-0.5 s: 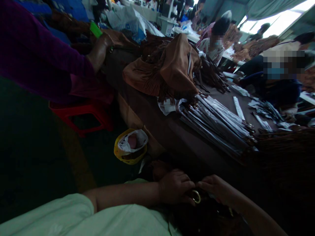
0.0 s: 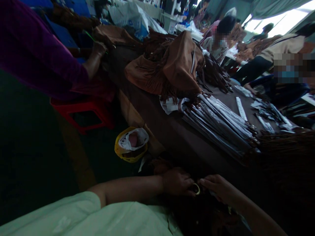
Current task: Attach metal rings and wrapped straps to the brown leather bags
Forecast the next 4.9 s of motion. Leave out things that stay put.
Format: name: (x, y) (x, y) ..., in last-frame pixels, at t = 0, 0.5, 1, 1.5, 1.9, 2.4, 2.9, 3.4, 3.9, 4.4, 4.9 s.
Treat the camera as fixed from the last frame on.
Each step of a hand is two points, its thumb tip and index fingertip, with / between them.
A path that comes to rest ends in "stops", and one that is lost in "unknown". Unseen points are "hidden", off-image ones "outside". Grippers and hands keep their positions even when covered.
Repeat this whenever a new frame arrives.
brown fringed leather bag with metal rings: (197, 211) (196, 214) (196, 215) (195, 215) (194, 215) (195, 217) stops
left hand: (195, 200)/(191, 184) (193, 205)/(189, 188) (193, 204)/(187, 190) (193, 204)/(188, 189) (193, 204)/(186, 189) (193, 207)/(186, 191) (192, 206)/(187, 190) (191, 209)/(190, 193) (189, 210)/(184, 193) (190, 207)/(191, 191) (188, 206)/(189, 193)
right hand: (198, 179)/(206, 190) (197, 178)/(204, 191) (197, 179)/(203, 191) (193, 184)/(204, 194) (193, 181)/(204, 192) (193, 182)/(204, 193) (193, 179)/(202, 193) (195, 188)/(205, 196) (195, 196)/(207, 201) (195, 192)/(203, 198) (194, 192)/(201, 198)

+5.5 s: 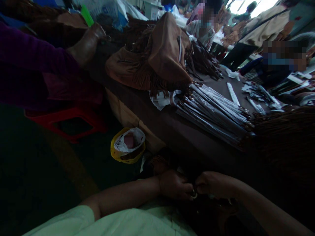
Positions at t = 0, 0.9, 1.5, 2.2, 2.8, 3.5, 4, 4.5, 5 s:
brown strap in white wrapping: hidden hidden (249, 217) (240, 223) (234, 228) (233, 230) (232, 230) (221, 226) (218, 223)
left hand: (191, 202)/(188, 190) (205, 201)/(196, 183) (202, 196)/(195, 181) (201, 198)/(194, 184) (199, 191)/(194, 180) (202, 179)/(195, 185) (202, 185)/(194, 189) (199, 177)/(193, 187) (195, 170)/(194, 184)

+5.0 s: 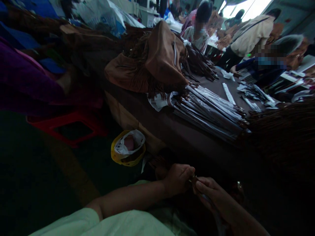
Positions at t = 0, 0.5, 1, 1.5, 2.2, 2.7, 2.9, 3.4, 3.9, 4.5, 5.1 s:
brown fringed leather bag with metal rings: (193, 210) (192, 210) (202, 214) (194, 213) (194, 212) (212, 225) (214, 232) outside outside outside (224, 202)
brown strap in white wrapping: (217, 218) (216, 217) (300, 219) (244, 220) (226, 232) (224, 225) (223, 223) (221, 219) outside (286, 195) (266, 173)
left hand: (193, 167)/(193, 181) (192, 168)/(193, 179) (199, 182)/(194, 188) (197, 180)/(193, 188) (198, 171)/(194, 179) (215, 203)/(208, 186) (211, 197)/(200, 189) (206, 175)/(194, 176) (214, 189)/(203, 178) (266, 197)/(253, 169) (263, 181)/(231, 165)
right hand: (193, 181)/(195, 194) (191, 180)/(192, 194) (203, 189)/(215, 195) (200, 188)/(198, 194) (198, 186)/(198, 194) (205, 199)/(203, 183) (201, 200)/(206, 171) outside/(225, 222) (236, 204)/(223, 192) (268, 188)/(259, 172) (265, 193)/(252, 180)

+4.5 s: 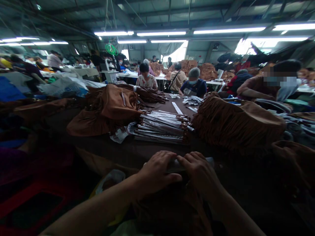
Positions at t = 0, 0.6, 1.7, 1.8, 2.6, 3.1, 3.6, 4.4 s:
brown fringed leather bag with metal rings: (170, 206) (171, 194) (181, 204) (182, 204) (178, 208) (176, 208) (175, 210) (175, 211)
brown strap in white wrapping: (190, 164) (178, 155) (180, 172) (180, 172) (169, 167) (164, 169) (163, 169) (161, 168)
left hand: (175, 171)/(172, 157) (172, 162)/(163, 161) (204, 182)/(198, 179) (206, 183)/(198, 179) (208, 181)/(200, 179) (206, 179)/(198, 177) (207, 178)/(198, 178) (206, 182)/(197, 182)
right hand: (186, 165)/(177, 157) (195, 170)/(193, 165) (213, 178)/(204, 177) (212, 179)/(204, 176) (200, 184)/(201, 180) (195, 182)/(198, 176) (195, 184)/(195, 179) (197, 187)/(197, 182)

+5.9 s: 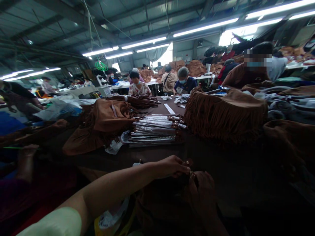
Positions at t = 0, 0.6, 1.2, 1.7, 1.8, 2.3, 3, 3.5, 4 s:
brown fringed leather bag with metal rings: (168, 206) (167, 209) (165, 216) (165, 219) (165, 219) (166, 219) (166, 217) stops
brown strap in white wrapping: (150, 168) (143, 167) (143, 166) (141, 167) (141, 166) (140, 170) (135, 172) (140, 172) (139, 175)
left hand: (193, 170)/(186, 174) (181, 179)/(178, 180) (175, 184)/(176, 186) (175, 185)/(173, 185) (175, 184)/(173, 185) (177, 186)/(174, 187) (180, 185)/(178, 187) (180, 182)/(180, 183) (177, 183)/(176, 183)
right hand: (192, 177)/(190, 179) (189, 178)/(189, 180) (182, 181)/(187, 180) (182, 183)/(186, 181) (182, 184)/(185, 181) (183, 183)/(186, 181) (184, 185)/(186, 182) (183, 187)/(185, 181) (179, 180)/(182, 188)

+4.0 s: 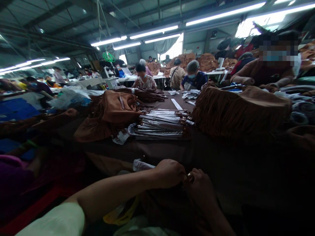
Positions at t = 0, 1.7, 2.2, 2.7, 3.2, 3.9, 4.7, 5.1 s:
brown fringed leather bag with metal rings: (170, 206) (171, 210) (173, 218) (170, 211) (172, 212) (175, 221) (175, 221) (172, 213)
brown strap in white wrapping: (147, 167) (153, 167) (155, 173) (151, 165) (153, 167) (157, 173) (158, 171) (156, 167)
left hand: (185, 178)/(183, 178) (194, 189)/(190, 188) (190, 182)/(188, 184) (192, 186)/(186, 185) (196, 173)/(188, 178) (191, 184)/(187, 187) (193, 184)/(190, 185) (198, 179)/(193, 181)
right hand: (185, 175)/(188, 183) (187, 184)/(185, 187) (188, 183)/(186, 186) (187, 186)/(183, 187) (188, 186)/(183, 186) (187, 183)/(184, 184) (190, 185)/(188, 189) (189, 186)/(185, 187)

